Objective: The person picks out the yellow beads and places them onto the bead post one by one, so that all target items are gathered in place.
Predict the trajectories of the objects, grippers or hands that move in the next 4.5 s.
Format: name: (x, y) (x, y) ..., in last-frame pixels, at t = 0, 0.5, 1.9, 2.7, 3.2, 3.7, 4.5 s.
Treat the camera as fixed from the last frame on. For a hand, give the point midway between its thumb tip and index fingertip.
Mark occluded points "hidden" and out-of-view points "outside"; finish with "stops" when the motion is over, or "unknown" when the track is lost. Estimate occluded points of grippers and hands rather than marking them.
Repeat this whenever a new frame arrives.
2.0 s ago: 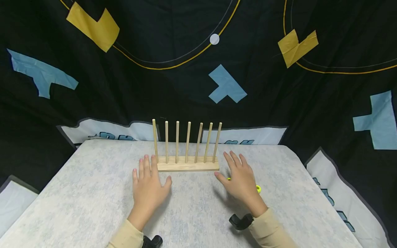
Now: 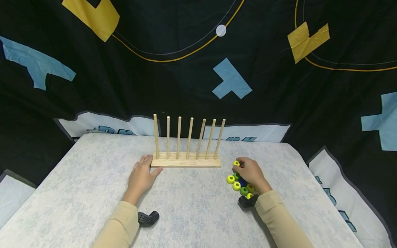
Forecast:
yellow bead: (236, 164) (237, 163) (233, 130) (202, 113) (181, 112) (161, 110) (155, 114)
right hand: (230, 162) (230, 161) (227, 130) (197, 112) (176, 112) (156, 109) (150, 114)

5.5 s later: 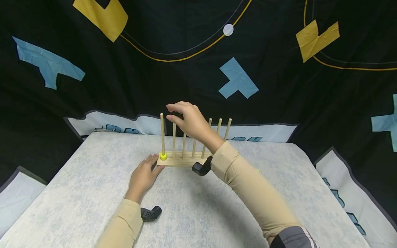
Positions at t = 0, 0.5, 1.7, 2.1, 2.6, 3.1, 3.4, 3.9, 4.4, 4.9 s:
yellow bead: (237, 179) (237, 179) (237, 179) (237, 179) (236, 179) (236, 179) (236, 178) (233, 178) (227, 172) (211, 161)
right hand: (163, 113) (182, 119) (227, 148) (229, 163) (228, 176) (229, 177) (228, 178) (226, 176) (219, 170) (204, 161)

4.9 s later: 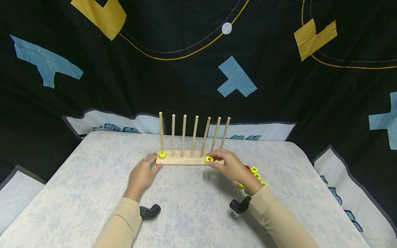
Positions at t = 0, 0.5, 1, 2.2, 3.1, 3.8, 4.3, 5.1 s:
yellow bead: (209, 160) (197, 142) (189, 125) (162, 108) (162, 151) stops
right hand: (202, 159) (191, 142) (183, 125) (159, 107) (156, 110) (162, 110) (170, 126) (191, 166)

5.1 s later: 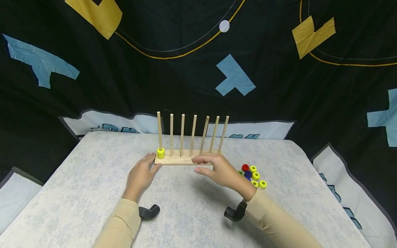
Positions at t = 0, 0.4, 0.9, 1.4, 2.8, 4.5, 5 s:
yellow bead: (253, 169) (253, 169) (253, 169) (253, 169) (253, 169) (229, 161) (208, 156)
right hand: (189, 166) (212, 172) (244, 163) (247, 163) (247, 167) (222, 160) (202, 155)

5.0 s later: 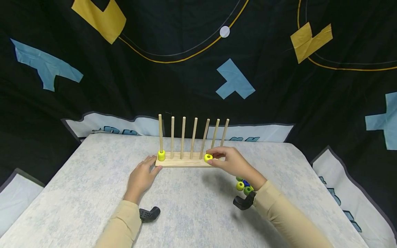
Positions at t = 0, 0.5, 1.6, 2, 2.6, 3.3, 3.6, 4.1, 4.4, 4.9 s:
yellow bead: (208, 158) (196, 142) (170, 113) (163, 113) (159, 119) (162, 149) stops
right hand: (202, 157) (190, 142) (165, 111) (158, 112) (155, 113) (159, 117) (168, 131) (189, 154) (211, 153) (248, 159)

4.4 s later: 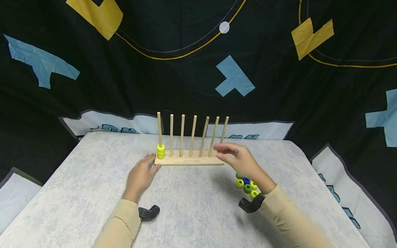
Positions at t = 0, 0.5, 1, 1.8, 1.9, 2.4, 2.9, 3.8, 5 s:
yellow bead: (262, 184) (262, 184) (262, 184) (263, 183) (262, 182) (248, 175) (221, 172) (195, 145) (173, 109)
right hand: (210, 151) (248, 157) (256, 179) (255, 182) (254, 180) (242, 175) (215, 171) (191, 146) (170, 109)

